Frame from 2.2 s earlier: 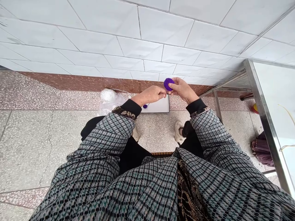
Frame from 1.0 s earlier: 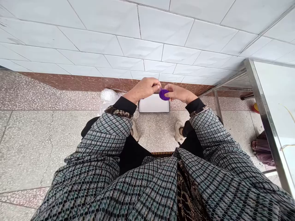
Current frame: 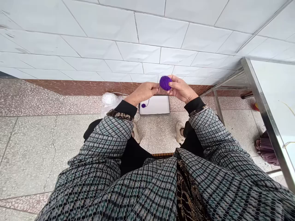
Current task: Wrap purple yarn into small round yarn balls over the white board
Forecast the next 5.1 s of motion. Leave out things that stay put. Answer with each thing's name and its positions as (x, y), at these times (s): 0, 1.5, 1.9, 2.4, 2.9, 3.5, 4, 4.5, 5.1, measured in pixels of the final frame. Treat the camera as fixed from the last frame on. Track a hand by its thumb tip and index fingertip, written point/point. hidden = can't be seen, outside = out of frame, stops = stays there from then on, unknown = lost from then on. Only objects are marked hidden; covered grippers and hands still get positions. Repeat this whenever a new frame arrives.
large purple yarn ball: (165, 83) (164, 109) (168, 89) (170, 99) (166, 100) (171, 89) (170, 89) (160, 99) (170, 91)
right hand: (163, 84)/(165, 80) (167, 113)/(162, 105) (165, 91)/(169, 87) (170, 103)/(167, 95) (164, 103)/(166, 96) (166, 90)/(170, 85) (169, 92)/(169, 86) (164, 106)/(157, 94) (164, 95)/(166, 88)

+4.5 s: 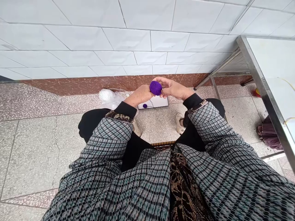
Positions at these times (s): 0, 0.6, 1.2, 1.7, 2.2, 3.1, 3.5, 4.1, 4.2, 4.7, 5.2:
large purple yarn ball: (156, 88) (165, 80) (165, 75) (161, 93) (165, 83) (160, 80) (160, 93) (162, 79) (163, 81) (159, 89) (163, 75)
small purple yarn ball: (145, 106) (145, 106) (145, 106) (145, 106) (145, 106) (145, 106) (147, 105) (154, 104) (156, 104) (164, 103) (165, 104)
left hand: (155, 94)/(153, 96) (159, 94)/(160, 98) (159, 94)/(159, 98) (153, 88)/(155, 91) (159, 99)/(159, 103) (158, 93)/(159, 97) (154, 87)/(157, 90) (158, 92)/(160, 95) (160, 95)/(161, 98) (152, 83)/(155, 85) (157, 91)/(159, 93)
right hand: (160, 94)/(152, 82) (159, 85)/(161, 77) (160, 72)/(163, 73) (160, 95)/(157, 90) (162, 82)/(165, 79) (157, 82)/(160, 78) (158, 95)/(159, 92) (156, 76)/(161, 79) (157, 79)/(162, 79) (154, 89)/(157, 88) (159, 73)/(164, 76)

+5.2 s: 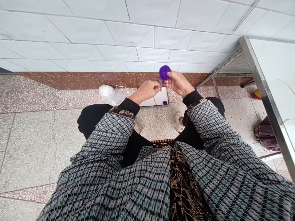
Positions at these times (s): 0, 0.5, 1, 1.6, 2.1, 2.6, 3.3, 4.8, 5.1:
large purple yarn ball: (165, 72) (164, 72) (164, 73) (163, 89) (171, 73) (165, 76) (160, 94) (157, 87) (165, 72)
left hand: (158, 89)/(160, 91) (164, 85)/(167, 79) (163, 87)/(165, 78) (156, 83)/(157, 87) (150, 109)/(149, 110) unknown
right hand: (160, 70)/(166, 73) (161, 71)/(164, 72) (161, 70)/(165, 73) (163, 92)/(161, 89) (168, 71)/(172, 74) (163, 75)/(167, 76) (163, 96)/(158, 92) (159, 90)/(155, 85) (168, 72)/(162, 70)

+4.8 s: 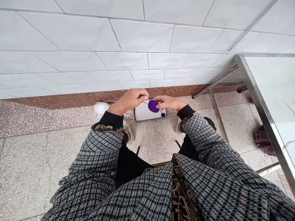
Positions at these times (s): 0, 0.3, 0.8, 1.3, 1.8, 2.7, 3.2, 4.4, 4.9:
large purple yarn ball: (154, 106) (162, 94) (155, 106) (159, 94) (159, 90) (157, 92) (158, 101) (161, 94) (158, 91)
left hand: (148, 98)/(147, 101) (150, 100)/(150, 103) (148, 96)/(148, 100) (156, 107)/(155, 111) (156, 105)/(154, 108) (155, 102)/(155, 105) (150, 99)/(152, 102) (153, 112)/(154, 116) (157, 101)/(164, 92)
right hand: (156, 109)/(152, 104) (164, 97)/(158, 91) (157, 110)/(153, 104) (159, 97)/(158, 92) (158, 93)/(158, 88) (153, 94)/(155, 88) (155, 104)/(155, 99) (157, 95)/(162, 91) (152, 88)/(157, 89)

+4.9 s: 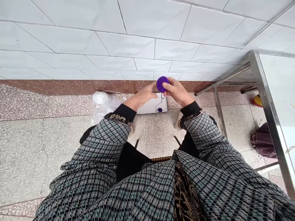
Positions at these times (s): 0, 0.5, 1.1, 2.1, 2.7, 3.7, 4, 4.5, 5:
large purple yarn ball: (162, 84) (163, 90) (165, 83) (166, 83) (165, 80) (162, 87) (158, 99) (167, 77) (165, 82)
left hand: (160, 95)/(168, 86) (156, 92)/(157, 96) (162, 96)/(164, 100) (161, 98)/(161, 102) (159, 95)/(160, 98) (157, 99)/(156, 102) (152, 92)/(153, 94) (158, 95)/(159, 98) (156, 91)/(157, 94)
right hand: (157, 80)/(162, 82) (162, 94)/(162, 88) (161, 85)/(165, 80) (161, 84)/(167, 80) (163, 81)/(163, 77) (160, 89)/(163, 84) (159, 102)/(158, 95) (169, 76)/(164, 76) (162, 76)/(159, 82)

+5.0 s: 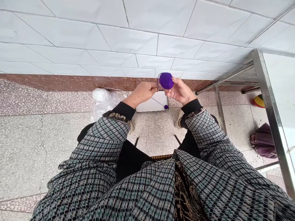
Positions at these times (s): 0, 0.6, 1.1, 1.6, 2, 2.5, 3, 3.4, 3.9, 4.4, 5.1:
large purple yarn ball: (166, 80) (167, 83) (168, 82) (168, 82) (162, 98) (163, 88) (162, 84) (162, 86) (163, 90) (164, 98) (160, 106)
left hand: (157, 89)/(158, 93) (145, 78)/(148, 80) (162, 99)/(161, 103) (155, 88)/(156, 91) (156, 90)/(158, 93) (161, 98)/(161, 102) (153, 95)/(152, 99) (158, 106)/(156, 111) (155, 98)/(155, 102) (151, 93)/(152, 97) (151, 94)/(153, 97)
right hand: (164, 74)/(161, 79) (166, 79)/(161, 81) (165, 82)/(170, 78) (167, 83)/(164, 80) (160, 100)/(161, 95) (160, 91)/(161, 85) (161, 81)/(160, 83) (160, 87)/(163, 84) (161, 92)/(162, 85) (161, 100)/(160, 94) (160, 109)/(156, 103)

